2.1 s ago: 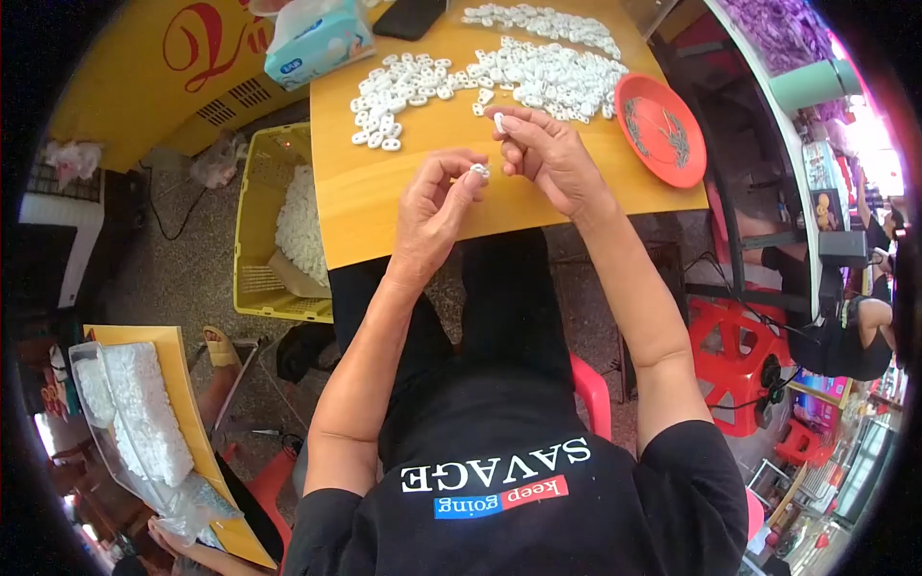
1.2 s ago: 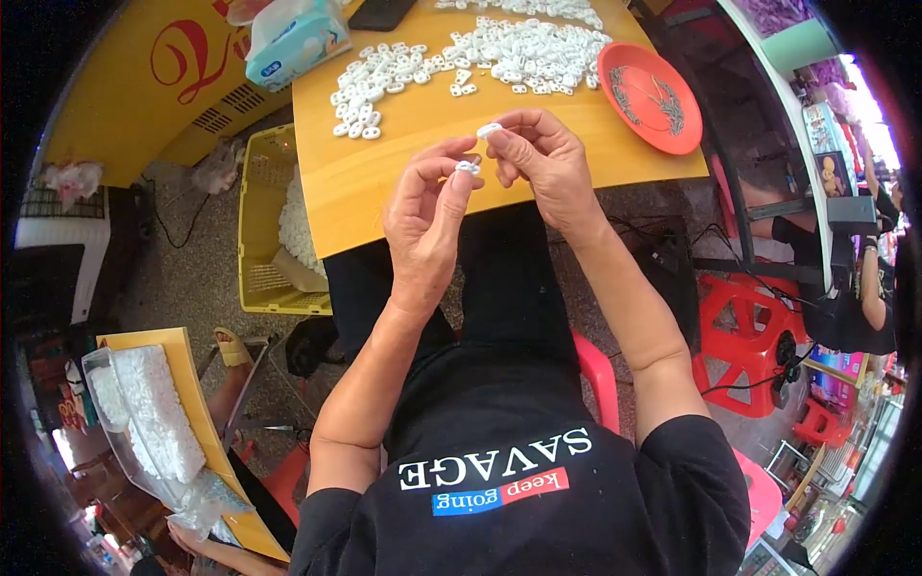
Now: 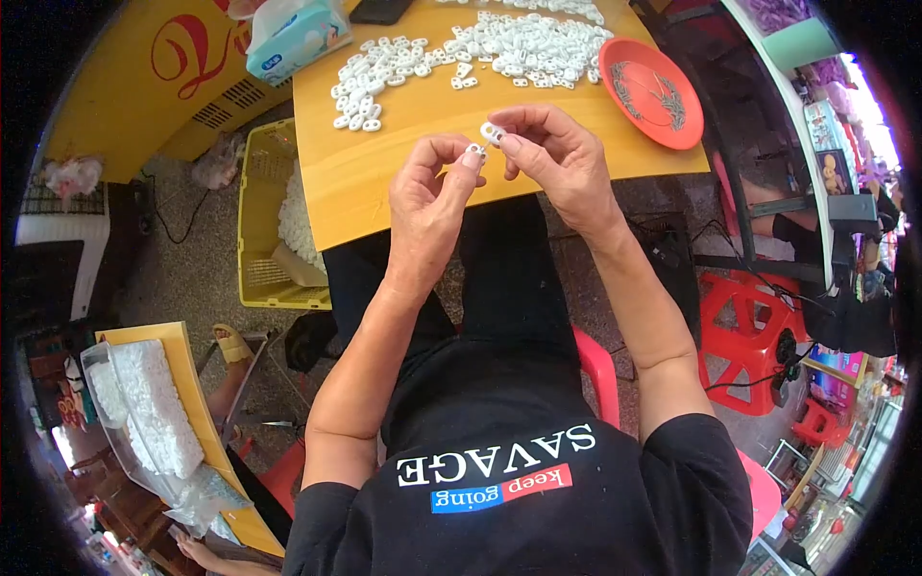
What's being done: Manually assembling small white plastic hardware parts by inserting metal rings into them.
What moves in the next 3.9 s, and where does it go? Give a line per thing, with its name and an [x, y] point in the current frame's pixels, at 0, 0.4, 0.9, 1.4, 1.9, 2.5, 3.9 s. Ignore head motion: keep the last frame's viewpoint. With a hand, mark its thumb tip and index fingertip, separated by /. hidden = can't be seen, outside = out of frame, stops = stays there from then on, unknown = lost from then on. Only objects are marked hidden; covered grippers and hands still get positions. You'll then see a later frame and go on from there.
white oval plastic shell: [491, 132] [487, 136] [479, 138] [479, 143] [480, 147] [470, 150] hidden
left hand: [475, 152]/[474, 153] [469, 152]/[469, 155] [470, 151]/[467, 158] [470, 157]/[465, 166] [475, 165]/[466, 172] [463, 161]/[463, 167] [271, 207]/[241, 195]
right hand: [508, 140]/[493, 119] [501, 143]/[491, 124] [495, 148]/[484, 127] [492, 151]/[484, 132] [495, 149]/[485, 136] [480, 156]/[475, 144] [501, 75]/[501, 72]

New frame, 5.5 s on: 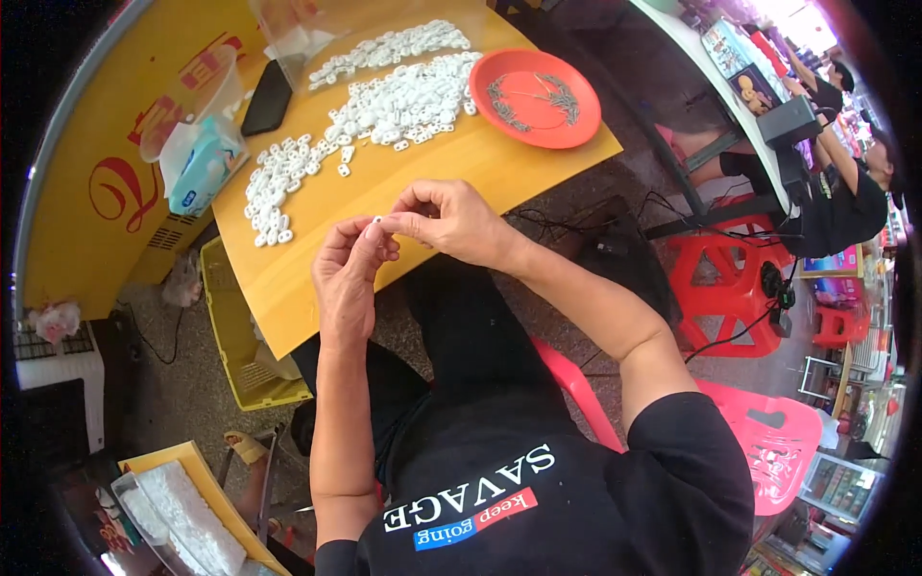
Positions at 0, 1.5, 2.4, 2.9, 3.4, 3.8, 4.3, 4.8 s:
small white plastic insert: [377, 220] [371, 225] [351, 251] [353, 251] [360, 240] [363, 241] [364, 240] [330, 239]
left hand: [368, 225]/[375, 219] [368, 230]/[371, 226] [351, 253]/[357, 245] [360, 252]/[360, 248] [363, 240]/[370, 240] [370, 242]/[375, 242] [370, 239]/[375, 241] [333, 241]/[337, 239]
right hand: [393, 218]/[394, 219] [499, 107]/[486, 100] [376, 227]/[371, 231] [374, 237]/[376, 236] [379, 228]/[385, 221] [379, 233]/[391, 228] [380, 231]/[392, 228] [407, 132]/[407, 127]

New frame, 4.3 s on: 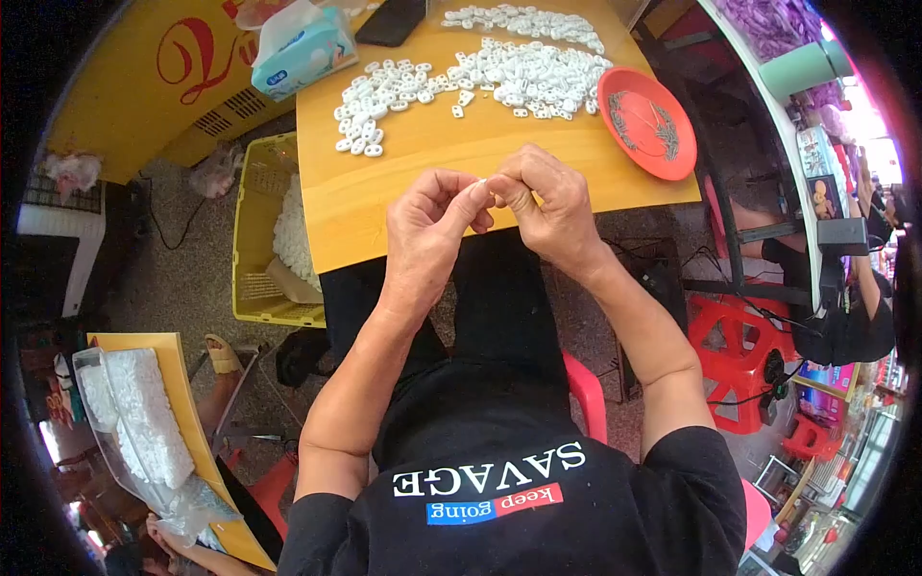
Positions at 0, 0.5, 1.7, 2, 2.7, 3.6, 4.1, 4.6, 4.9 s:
small white plastic insert: [481, 183] [434, 169] [467, 176] [467, 182] [461, 171] [454, 168] [458, 174] [464, 179] [465, 179]
white oval plastic shell: hidden hidden [481, 134] [478, 148] [476, 155] [479, 156] [479, 164] stops
left hand: [481, 185]/[481, 189] [432, 173]/[433, 173] [462, 180]/[463, 172] [462, 187]/[462, 177] [454, 176]/[456, 174] [451, 172]/[451, 171] [450, 178]/[450, 172] [457, 182]/[458, 182] [462, 182]/[463, 184]
right hand: [493, 181]/[505, 183] [533, 104]/[532, 99] [497, 132]/[486, 121] [483, 153]/[479, 137] [497, 159]/[488, 151] [496, 162]/[485, 148] [491, 165]/[480, 145] [498, 162]/[490, 148] [498, 166]/[490, 156]

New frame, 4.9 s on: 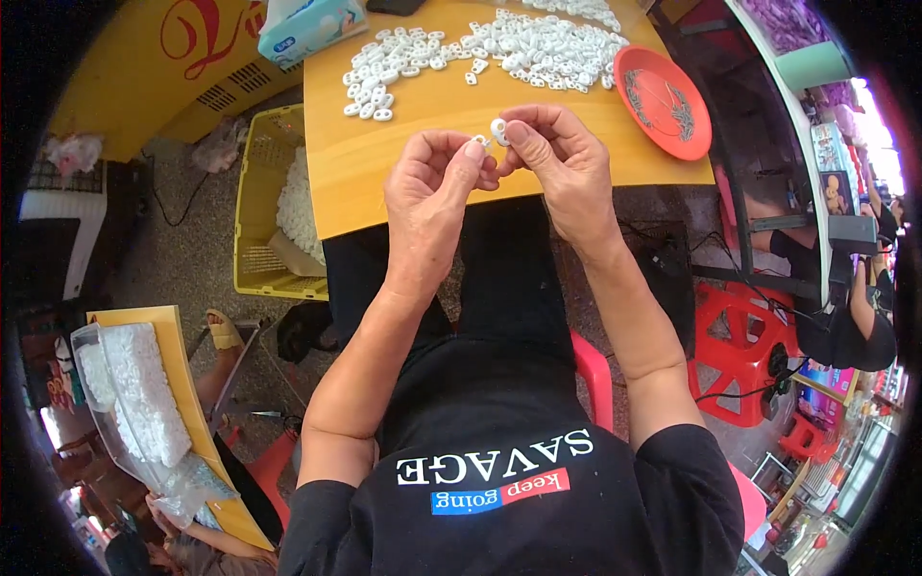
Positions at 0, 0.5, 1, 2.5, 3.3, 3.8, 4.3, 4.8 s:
small white plastic insert: [471, 79] [471, 79] [471, 79] [471, 79] [471, 77] [452, 98] [458, 131] [470, 138]
left hand: [477, 144]/[477, 147] [473, 144]/[473, 147] [474, 143]/[475, 141] [303, 182]/[285, 160] [437, 148]/[438, 127] [438, 132]/[438, 116] [453, 143]/[455, 136] [455, 144]/[462, 143]
right hand: [514, 129]/[506, 120] [505, 137]/[496, 126] [499, 136]/[490, 123] [518, 63]/[518, 56] [481, 81]/[485, 75] [463, 94]/[459, 104] [470, 136]/[468, 128] [529, 123]/[528, 117]

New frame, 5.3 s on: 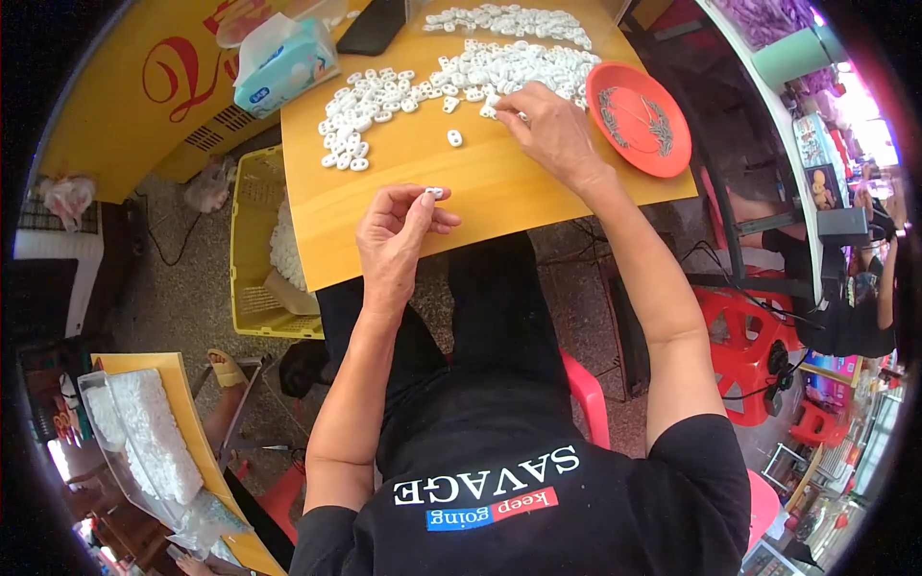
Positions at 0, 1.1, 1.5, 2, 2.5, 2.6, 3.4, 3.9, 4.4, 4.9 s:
small white plastic insert: [434, 192] [420, 194] [423, 191] [447, 190] [447, 198] [445, 198] [449, 203] [452, 200] [440, 199] [447, 205]
small white plastic insert: [488, 111] [482, 130] stops
small metal ring: hidden hidden hidden [479, 171] [456, 199] [453, 200] [454, 204] [456, 201] [448, 200] [452, 207]
left hand: [428, 195]/[429, 190] [422, 196]/[422, 189] [423, 192]/[424, 188] [442, 198]/[445, 192] [440, 214]/[440, 206] [440, 215]/[440, 207] [445, 213]/[447, 212] [448, 210]/[451, 208] [433, 206]/[438, 206] [438, 209]/[446, 214]
right hand: [506, 113]/[507, 110] [641, 139]/[644, 135] [646, 122]/[649, 118] [497, 170]/[486, 165] [468, 185]/[456, 189] [468, 186]/[456, 190] [461, 190]/[461, 199] [465, 196]/[477, 194] [459, 194]/[464, 196] [460, 203]/[472, 195]

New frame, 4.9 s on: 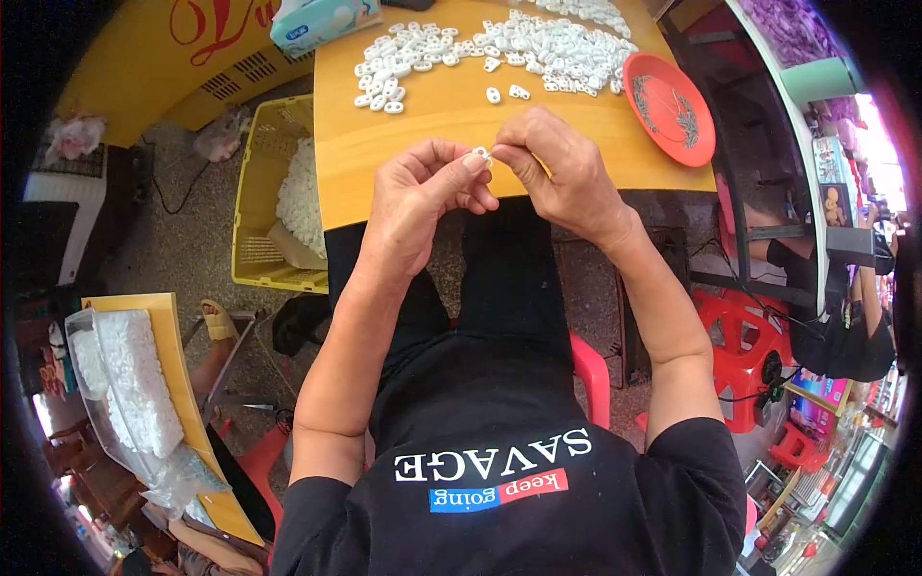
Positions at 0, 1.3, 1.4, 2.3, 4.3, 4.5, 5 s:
small white plastic insert: [481, 154] [488, 160] [488, 160] [450, 132] [486, 142] stops
white oval plastic shell: [493, 95] [493, 95] [493, 95] [476, 92] [510, 128] [508, 130] [501, 135]
left hand: [476, 153]/[481, 161] [487, 161]/[487, 163] [486, 160]/[486, 163] [447, 137]/[448, 134] [483, 147]/[481, 144] stops
right hand: [499, 150]/[511, 143] [497, 159]/[507, 167] [497, 157]/[506, 166] [486, 95]/[477, 94] [525, 131]/[520, 123] [523, 135]/[518, 125] [514, 141]/[512, 130]

